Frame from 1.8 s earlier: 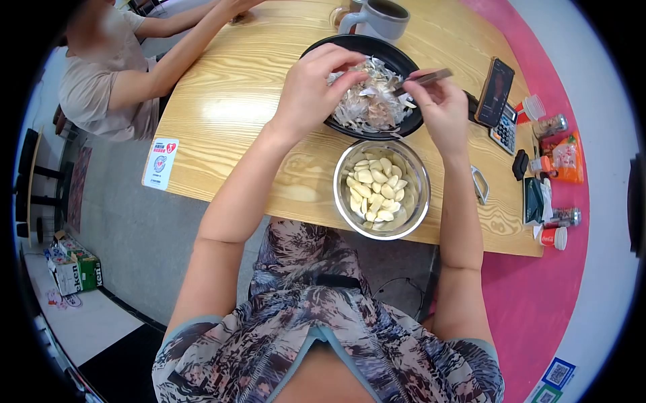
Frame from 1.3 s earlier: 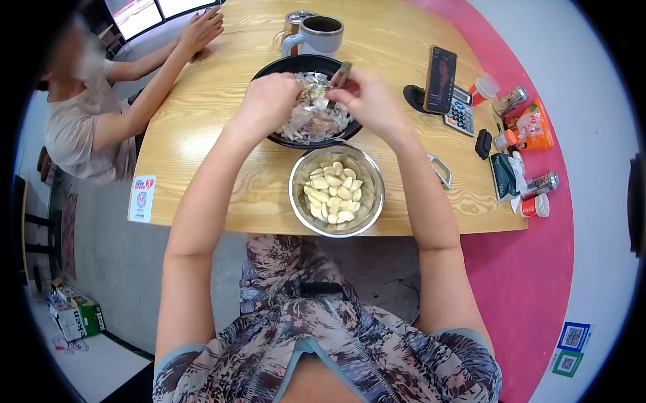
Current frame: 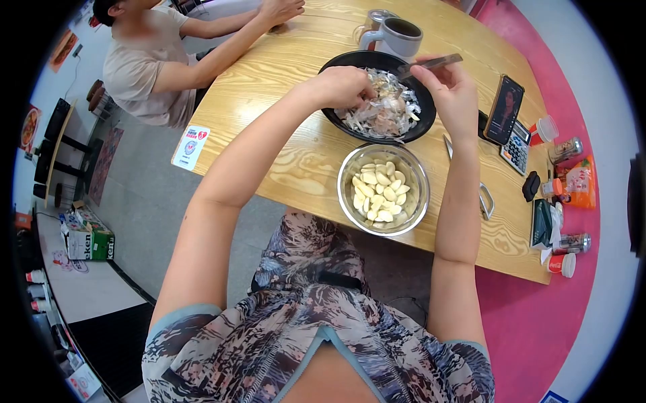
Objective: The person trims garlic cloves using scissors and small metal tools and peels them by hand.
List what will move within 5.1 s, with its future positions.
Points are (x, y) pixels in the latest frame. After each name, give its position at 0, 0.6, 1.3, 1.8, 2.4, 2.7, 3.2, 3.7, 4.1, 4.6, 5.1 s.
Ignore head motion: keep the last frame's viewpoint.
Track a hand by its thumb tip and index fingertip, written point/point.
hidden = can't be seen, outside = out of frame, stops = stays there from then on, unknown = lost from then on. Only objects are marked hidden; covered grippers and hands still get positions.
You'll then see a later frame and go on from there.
metal tweezers: (432, 64) (444, 59) (388, 74) (415, 77) (404, 75) (411, 73) (414, 69) (416, 65) (410, 67) (419, 75) (413, 76)
unpeeled garlic cluster: hidden (371, 86) (379, 82) (396, 82) (389, 87) (390, 81) (390, 84) (392, 78) (383, 81) (374, 74) (373, 69)
left hand: (361, 104)/(367, 98) (367, 87)/(369, 78) (370, 81)/(379, 74) (359, 79)/(371, 69) (376, 87)/(374, 80) (377, 84)/(373, 76) (379, 87)/(376, 79) (383, 87)/(374, 79) (377, 84)/(380, 73) (373, 77)/(375, 64) (369, 72)/(372, 59)
right hand: (417, 69)/(420, 61) (430, 61)/(433, 55) (385, 89)/(391, 79) (398, 86)/(400, 82) (389, 94)/(391, 83) (390, 90)/(393, 84) (393, 80)/(394, 80) (395, 73)/(397, 73) (392, 79)/(393, 76) (409, 88)/(412, 86) (404, 86)/(408, 81)

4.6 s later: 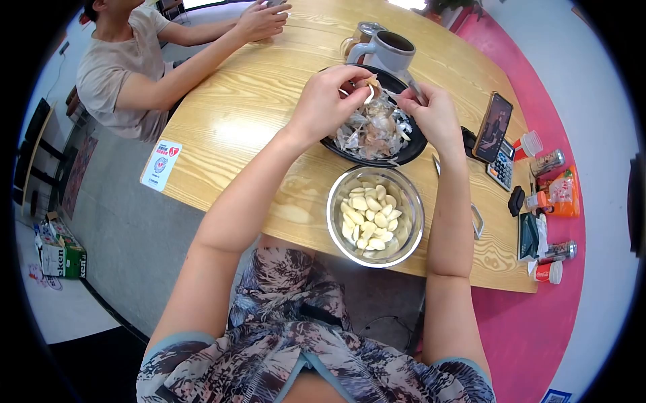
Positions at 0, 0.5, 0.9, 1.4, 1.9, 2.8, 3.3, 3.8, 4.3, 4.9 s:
metal tweezers: (415, 90) (409, 90) (390, 88) (407, 87) (396, 89) (429, 79) (432, 80) (413, 86) (405, 91) (423, 87)
unpeeled garlic cluster: (367, 86) (367, 80) (379, 96) (371, 87) (378, 92) (400, 83) (401, 81) (388, 89) (378, 94) (376, 91)
left hand: (367, 89)/(369, 75) (362, 83)/(367, 69) (374, 100)/(377, 89) (366, 89)/(370, 76) (369, 98)/(375, 82) (373, 106)/(376, 105) (364, 106)/(364, 100) (377, 91)/(378, 79) (377, 100)/(380, 93) (372, 87)/(379, 88)
right hand: (403, 103)/(406, 101) (399, 100)/(403, 95) (392, 97)/(399, 97) (400, 98)/(407, 98) (379, 103)/(387, 93) (403, 82)/(401, 80) (405, 81)/(404, 79) (386, 93)/(385, 86) (385, 102)/(380, 95) (393, 98)/(385, 93)

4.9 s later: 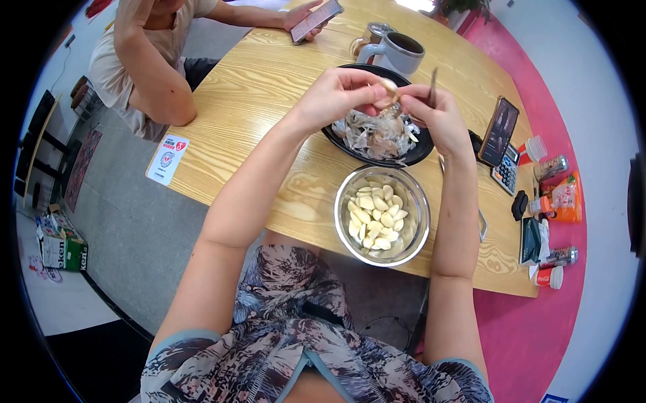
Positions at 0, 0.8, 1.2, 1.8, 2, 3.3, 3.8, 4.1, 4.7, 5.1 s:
metal tweezers: (432, 90) (419, 92) (438, 84) (437, 84) (448, 84) (443, 199) stops
steel kitchen scissors: (481, 222) (481, 222) (481, 222) (481, 222) (481, 222) (463, 202) (484, 201) (437, 141) (414, 130) (412, 130)
unpeeled garlic cluster: (387, 93) (381, 93) (377, 83) (375, 84) (378, 81) (386, 93) (375, 86) (376, 85) (382, 95) (381, 99)
left hand: (383, 88)/(390, 89) (383, 99)/(391, 86) (383, 88)/(386, 81) (384, 87)/(392, 79) (384, 86)/(390, 74) (386, 100)/(392, 83) (375, 94)/(381, 76) (377, 94)/(387, 79) (377, 105)/(386, 91) (375, 108)/(384, 92)
right hand: (403, 99)/(395, 94) (390, 97)/(394, 89) (405, 88)/(401, 83) (403, 90)/(403, 84) (415, 88)/(416, 85) (464, 232)/(477, 222) (485, 220)/(489, 217) (421, 191)/(468, 160) (400, 184)/(444, 143) (396, 176)/(439, 148)

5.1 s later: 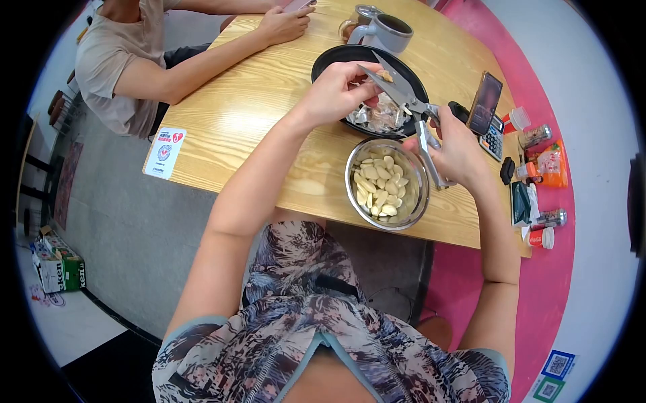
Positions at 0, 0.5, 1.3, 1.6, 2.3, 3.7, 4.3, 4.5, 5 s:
metal tweezers: (438, 166) (438, 166) (438, 166) (438, 166) (438, 166) (437, 84) (429, 83) (441, 86) (440, 87)
steel kitchen scissors: (415, 106) (418, 110) (437, 116) (439, 108) (466, 176) (471, 168) stops
unpeeled garlic cluster: (382, 78) (379, 78) (381, 84) (372, 65) (377, 71) (385, 82) (381, 71) stops
left hand: (378, 86)/(383, 71) (380, 87)/(384, 86) (380, 91)/(387, 82) (374, 71)/(380, 57) (378, 75)/(385, 60) (382, 89)/(393, 73) (380, 81)/(390, 65) stops
right hand: (401, 147)/(435, 120) (429, 139)/(438, 133) (423, 134)/(441, 152) (433, 136)/(464, 130) (462, 191)/(476, 194) (409, 85)/(413, 74) (409, 87)/(414, 80) (411, 80)/(423, 71) (413, 81)/(418, 77)

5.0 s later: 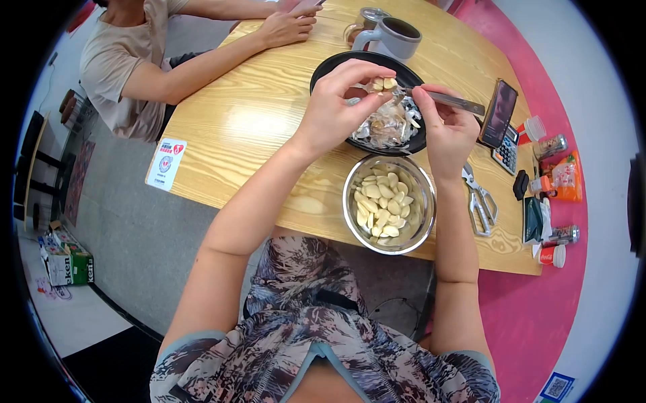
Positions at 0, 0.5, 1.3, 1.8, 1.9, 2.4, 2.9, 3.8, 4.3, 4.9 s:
metal tweezers: (448, 100) (439, 96) (451, 101) (428, 89) (421, 90) (428, 96) (432, 103) (445, 80) (414, 65) (411, 71)
unpeeled garlic cluster: (383, 85) (379, 84) (350, 59) (373, 77) (373, 76) (370, 77) (363, 70) (370, 76) (371, 78) (362, 78)
left hand: (385, 97)/(392, 74) (384, 97)/(389, 76) (354, 63)/(359, 50) (375, 87)/(381, 70) (375, 86)/(380, 68) (374, 83)/(386, 69) (362, 71)/(376, 66) (380, 85)/(388, 68) (383, 87)/(389, 71) (377, 84)/(378, 75)
right hand: (417, 93)/(423, 88) (409, 95)/(413, 77) (438, 98)/(442, 86) (394, 86)/(401, 71) (389, 85)/(395, 73) (400, 96)/(405, 86) (408, 106)/(412, 93) (427, 73)/(432, 65) (392, 81)/(396, 78) (394, 84)/(393, 75)

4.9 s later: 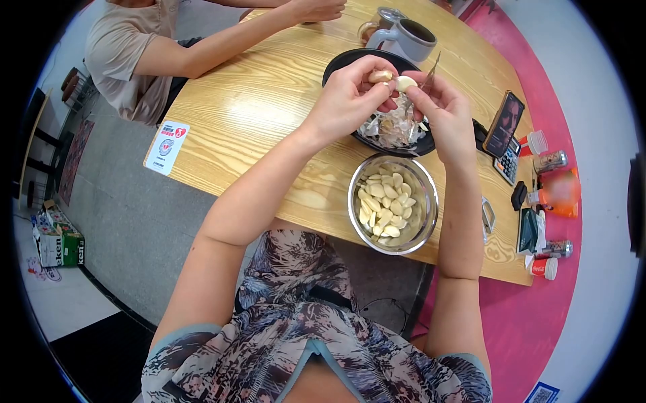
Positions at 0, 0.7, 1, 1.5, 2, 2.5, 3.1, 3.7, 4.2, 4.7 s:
metal tweezers: (431, 75) (433, 82) (432, 86) (420, 100) (454, 96) (438, 164) (428, 87) (446, 85) (433, 87) (468, 86)
unpeeled garlic cluster: (380, 77) (374, 73) (377, 74) (364, 61) (351, 56) (376, 73) (392, 89) (391, 91) (394, 90) (397, 89)
plump peeled garlic clove: (406, 84) (407, 92) (408, 95) (404, 101) (429, 95) (405, 181) hidden hidden hidden hidden
left hand: (394, 83)/(396, 75) (389, 79)/(393, 73) (394, 82)/(396, 76) (381, 66)/(386, 59) (372, 59)/(371, 52) (393, 82)/(396, 74) (399, 98)/(411, 79) (400, 105)/(412, 87) (398, 100)/(406, 87) (399, 98)/(408, 89)
right hand: (411, 86)/(410, 77) (412, 94)/(412, 88) (411, 99)/(411, 91) (408, 110)/(412, 97) (433, 106)/(436, 92) (422, 164)/(420, 151) (407, 94)/(405, 93) (422, 92)/(423, 95) (417, 89)/(413, 87) (481, 75)/(452, 69)

